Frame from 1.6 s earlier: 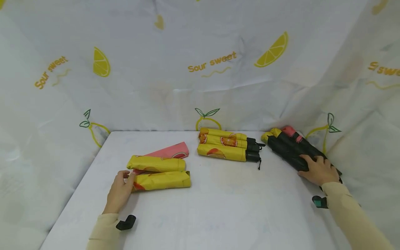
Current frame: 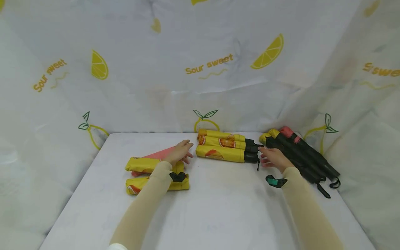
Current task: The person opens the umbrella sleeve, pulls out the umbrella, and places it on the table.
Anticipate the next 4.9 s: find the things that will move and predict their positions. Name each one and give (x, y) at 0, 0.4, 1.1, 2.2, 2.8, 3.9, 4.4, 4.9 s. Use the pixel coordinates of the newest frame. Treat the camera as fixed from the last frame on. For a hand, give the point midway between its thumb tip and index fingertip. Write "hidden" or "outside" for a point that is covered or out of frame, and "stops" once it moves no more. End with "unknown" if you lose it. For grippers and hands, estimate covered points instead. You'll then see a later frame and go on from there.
yellow umbrella sleeve with orange wedge print: (221, 153) (221, 154) (216, 158) (207, 170) (207, 171) (204, 169) stops
black folded umbrella with pale green tip: (251, 158) (250, 158) (250, 163) (240, 171) stops
left hand: (195, 141) (203, 150) (193, 155) (187, 166) (187, 167) (183, 167) (187, 171) (186, 170)
right hand: (265, 151) (260, 158) (258, 161) (245, 169) (244, 170) (250, 167) stops

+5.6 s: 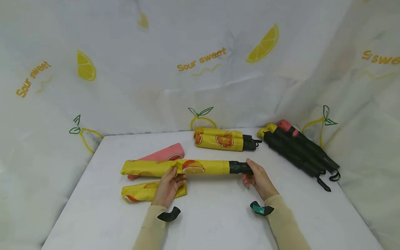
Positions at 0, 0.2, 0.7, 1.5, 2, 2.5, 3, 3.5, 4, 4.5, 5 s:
yellow umbrella sleeve with orange wedge print: (201, 167) (201, 167) (201, 169) (199, 168) (199, 166) (195, 165) (193, 164) (189, 163) (186, 162) (183, 161) (179, 161)
black folded umbrella with pale green tip: (239, 167) (239, 168) (240, 168) (240, 167) (241, 165) (241, 164) (240, 163) (241, 162) stops
left hand: (181, 170) (181, 169) (181, 170) (179, 169) (177, 169) (174, 169) (171, 168) (168, 166) (163, 166) (160, 166) (157, 166)
right hand: (249, 164) (251, 163) (250, 163) (255, 163) (258, 161) (261, 160) (262, 159) (265, 158) (266, 158) (269, 157) (272, 157)

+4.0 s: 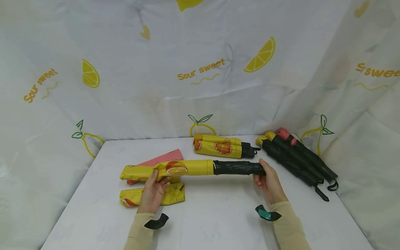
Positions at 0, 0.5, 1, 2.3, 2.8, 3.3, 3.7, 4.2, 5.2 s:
yellow umbrella sleeve with orange wedge print: (184, 167) (181, 167) (178, 167) (166, 168) (153, 173) (149, 179) (141, 183) stops
black folded umbrella with pale green tip: (238, 167) (238, 167) (238, 166) (238, 164) (240, 163) (243, 160) (256, 153) (291, 143) hidden
left hand: (162, 171) (159, 171) (155, 171) (143, 172) (133, 174) (121, 175) (116, 175) (119, 178) (125, 176)
right hand: (264, 165) (266, 164) (269, 164) (274, 165) (276, 164) (279, 163) (291, 160) (329, 156) unknown

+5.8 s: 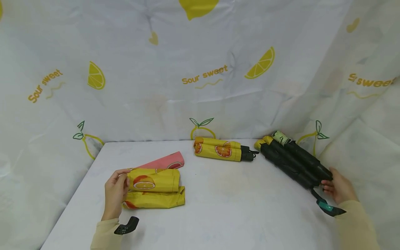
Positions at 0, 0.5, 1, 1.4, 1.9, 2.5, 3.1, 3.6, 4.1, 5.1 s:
yellow umbrella sleeve with round orange slice print: (217, 151) (217, 151) (217, 151) (217, 151) (219, 151) (220, 153) (220, 154) (219, 158) (217, 157) (209, 158)
left hand: (131, 173) (148, 150) (184, 134) (197, 137) (206, 146) (209, 149) (208, 150) (205, 157) (206, 155) (195, 156)

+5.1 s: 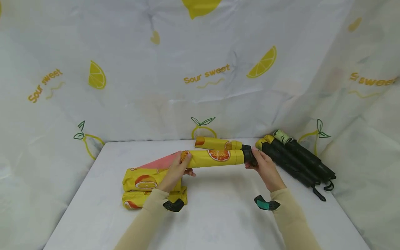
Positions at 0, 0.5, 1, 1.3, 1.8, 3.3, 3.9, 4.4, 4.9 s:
yellow umbrella sleeve with round orange slice print: (212, 158) (207, 170) (206, 164) (205, 162) (208, 164) (206, 165) (204, 164) stops
black folded umbrella with yellow tip: (249, 156) (243, 167) (242, 162) (240, 161) (243, 163) stops
left hand: (197, 156) (191, 165) (188, 161) (186, 159) (187, 161) (185, 160) (182, 161) stops
right hand: (255, 151) (247, 160) (247, 156) (244, 156) (249, 157) (252, 156) (255, 156) stops

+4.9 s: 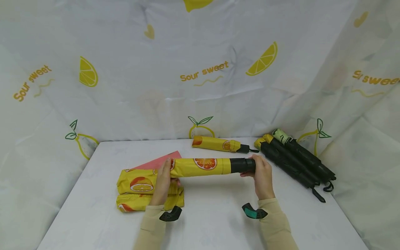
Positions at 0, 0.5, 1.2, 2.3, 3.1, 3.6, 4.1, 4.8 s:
yellow umbrella sleeve with round orange slice print: (199, 166) (197, 166) (194, 166) (188, 165) (181, 165) (178, 164) (174, 164) (163, 163)
left hand: (178, 162) (175, 162) (172, 161) (165, 160) (158, 160) (154, 160) (150, 160) (140, 161)
right hand: (256, 157) (259, 156) (263, 156) (265, 156) (268, 155) (269, 155) (272, 155) (275, 155)

